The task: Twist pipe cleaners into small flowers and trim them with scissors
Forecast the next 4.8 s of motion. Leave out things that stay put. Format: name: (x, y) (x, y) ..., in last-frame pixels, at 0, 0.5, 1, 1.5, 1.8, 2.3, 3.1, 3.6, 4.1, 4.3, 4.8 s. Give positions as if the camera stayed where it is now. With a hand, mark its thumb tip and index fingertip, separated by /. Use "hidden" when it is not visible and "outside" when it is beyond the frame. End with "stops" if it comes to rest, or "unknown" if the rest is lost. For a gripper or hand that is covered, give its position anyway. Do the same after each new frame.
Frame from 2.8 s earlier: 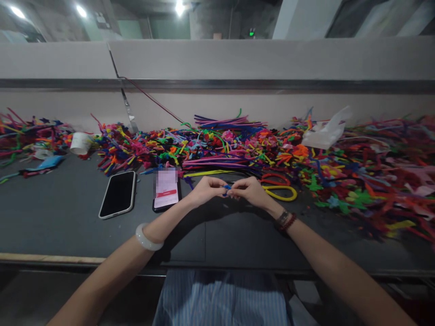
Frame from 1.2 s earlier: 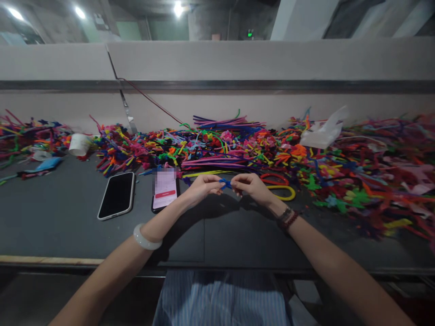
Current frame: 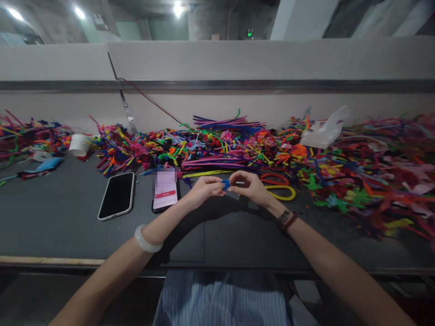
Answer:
left hand: (228, 185)/(226, 187) (228, 187)/(229, 174) (228, 186)/(231, 181) (230, 192)/(231, 186) (230, 191)/(230, 188) (229, 189)/(228, 188) (227, 183)/(228, 183) (226, 181)/(227, 176) (227, 185)/(228, 181) (226, 186)/(227, 182) (221, 185)/(223, 182)

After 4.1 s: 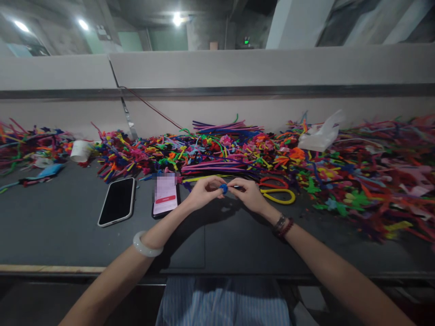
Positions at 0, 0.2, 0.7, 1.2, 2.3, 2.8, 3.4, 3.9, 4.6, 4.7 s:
right hand: (228, 189)/(225, 190) (228, 189)/(225, 189) (226, 190)/(224, 189) (227, 190)/(225, 191) (228, 193)/(228, 200) (228, 195)/(226, 200) (228, 188)/(228, 191) (226, 190)/(225, 193) stops

